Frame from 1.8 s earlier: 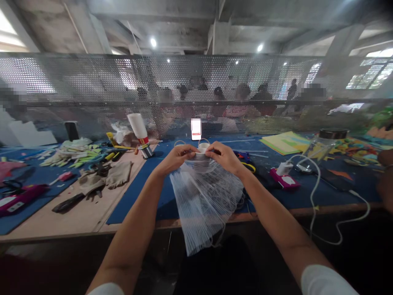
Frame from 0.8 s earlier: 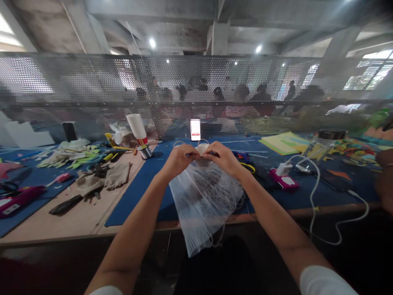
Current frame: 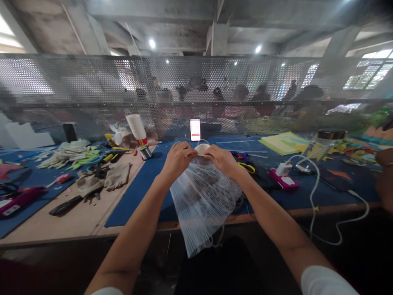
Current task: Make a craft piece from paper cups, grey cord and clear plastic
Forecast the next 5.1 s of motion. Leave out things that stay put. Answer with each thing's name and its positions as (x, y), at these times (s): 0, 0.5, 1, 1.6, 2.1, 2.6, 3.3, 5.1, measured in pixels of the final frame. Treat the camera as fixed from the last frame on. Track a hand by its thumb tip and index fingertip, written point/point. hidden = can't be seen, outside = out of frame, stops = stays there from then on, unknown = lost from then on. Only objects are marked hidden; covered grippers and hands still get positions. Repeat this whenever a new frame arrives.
pleated translucent plastic sheet: (202, 197) (202, 198) (200, 200) (197, 197) (195, 199) (194, 199) (198, 197) (204, 199)
grey cord-wrapped paper cup: (202, 157) (203, 152) (196, 155) (187, 152) (191, 153) (186, 151) (194, 163) (194, 163)
left hand: (195, 154)/(198, 154) (197, 149)/(197, 146) (190, 151)/(192, 147) (179, 148)/(182, 144) (183, 148)/(186, 144) (177, 148)/(180, 144) (194, 153)/(198, 152) (200, 157)/(202, 155)
right hand: (205, 156)/(204, 157) (205, 156)/(203, 156) (198, 162)/(194, 160) (207, 155)/(207, 156) (200, 161)/(203, 159) (201, 170)/(199, 169) (206, 153)/(206, 152) (204, 155)/(204, 156)

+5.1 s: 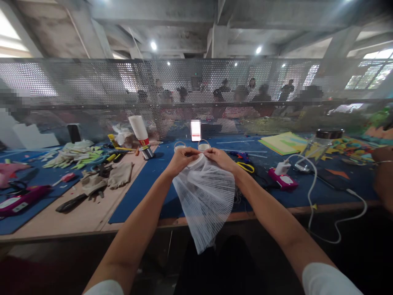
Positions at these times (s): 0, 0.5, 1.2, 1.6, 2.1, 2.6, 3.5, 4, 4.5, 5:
pleated translucent plastic sheet: (204, 197) (201, 192) (199, 195) (199, 196) (200, 196) (200, 196) (205, 191) (204, 189) (202, 189) (207, 183)
left hand: (200, 156)/(202, 154) (183, 154)/(187, 149) (205, 153)/(203, 158) (200, 147)/(201, 153) (203, 150)/(202, 155) (204, 151)/(201, 155) (203, 157)/(199, 158) (194, 151)/(192, 153) (192, 149)/(191, 152) (184, 146)/(183, 148)
right hand: (204, 154)/(204, 155) (214, 142)/(215, 144) (208, 146)/(210, 147) (209, 145)/(210, 147) (206, 148)/(208, 151) (212, 144)/(208, 151) (223, 137)/(218, 143) (223, 135)/(219, 141) (223, 136)/(219, 139) (236, 129)/(232, 134)

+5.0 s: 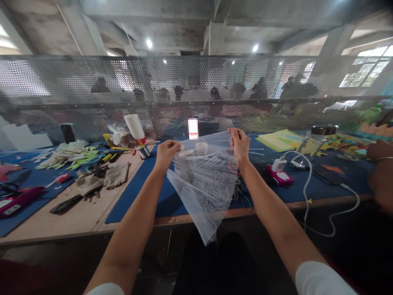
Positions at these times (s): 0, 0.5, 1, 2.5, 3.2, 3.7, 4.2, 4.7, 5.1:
pleated translucent plastic sheet: (204, 181) (203, 182) (203, 194) (204, 190) (205, 193) (205, 196) (205, 191) stops
small paper cup with handle: (201, 149) (201, 149) (201, 149) (201, 149) (201, 149) (201, 149) (203, 147) (199, 143) (195, 143)
left hand: (181, 144)/(180, 146) (177, 138)/(178, 140) (196, 146)/(195, 151) (199, 147)/(197, 154) (204, 158)/(203, 166) (200, 174)/(199, 178) stops
right hand: (233, 127)/(228, 131) (230, 131)/(228, 133) (197, 152)/(198, 148) (215, 137)/(212, 145) (213, 140)/(212, 149) (205, 151)/(203, 148) (203, 150)/(204, 149) (203, 142)/(202, 144) (201, 140)/(201, 143)

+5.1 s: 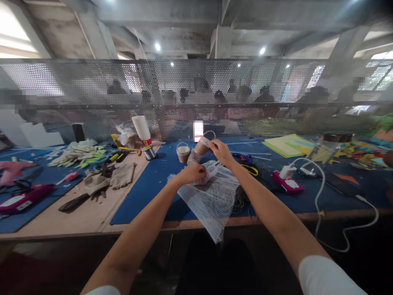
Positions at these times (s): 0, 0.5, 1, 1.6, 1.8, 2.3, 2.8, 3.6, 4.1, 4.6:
small paper cup with handle: (202, 147) (203, 145) (217, 148) (214, 152) stops
left hand: (204, 175)/(204, 180) (204, 175)/(204, 180) (203, 165)/(204, 168) (199, 153)/(200, 158) (196, 151)/(198, 158) (198, 151)/(200, 158) (196, 147)/(198, 157) (194, 148)/(197, 154) stops
right hand: (207, 143)/(207, 147) (208, 142)/(209, 147) (216, 147)/(217, 150) (213, 149)/(210, 147) (208, 142)/(205, 147) (214, 140)/(211, 147) (213, 142)/(212, 148) (221, 156)/(221, 160) (244, 169)/(245, 169) (250, 171)/(250, 170)

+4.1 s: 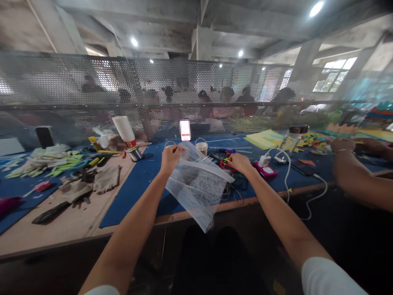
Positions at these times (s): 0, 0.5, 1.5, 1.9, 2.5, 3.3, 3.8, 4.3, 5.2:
pleated translucent plastic sheet: (198, 183) (198, 183) (199, 186) (197, 186) (200, 185) (200, 186) (188, 177) (180, 171) (181, 164)
red and yellow scissors: (229, 161) (231, 161) (214, 145) (205, 144) (215, 141) (216, 142) (220, 141) (204, 149) (219, 141)
left hand: (182, 146)/(184, 151) (181, 146)/(184, 151) (184, 145)/(186, 150) (183, 144)/(185, 148) (190, 148)/(189, 142) (205, 157)/(198, 161) (191, 148)/(186, 152) (189, 149)/(183, 153) (217, 170)/(217, 177)
right hand: (229, 162)/(230, 162) (234, 163)/(234, 163) (202, 150)/(210, 150) (193, 149)/(201, 151) (201, 145)/(209, 145) (199, 146)/(205, 146) (205, 141)/(210, 145) (193, 160)/(201, 156) (205, 144)/(210, 144)

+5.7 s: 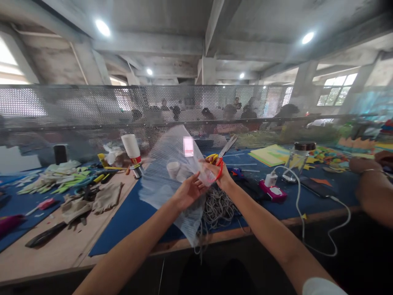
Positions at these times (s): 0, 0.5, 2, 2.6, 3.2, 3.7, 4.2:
pleated translucent plastic sheet: (174, 172) (176, 170) (169, 177) (168, 181) (160, 172) (157, 177) (165, 175)
red and yellow scissors: (219, 159) (219, 160) (213, 164) (207, 167) (211, 165) stops
left hand: (201, 172)/(204, 175) (199, 172)/(196, 174) (197, 177)/(198, 172) (201, 180)/(203, 176) (193, 173)/(194, 171) (192, 173)/(192, 174) (197, 177)/(197, 177)
right hand: (205, 164)/(211, 162) (205, 164)/(211, 163) (200, 167)/(205, 169) (198, 176)/(201, 174) (203, 163)/(201, 168) (202, 167)/(208, 167) (199, 168)/(208, 165)

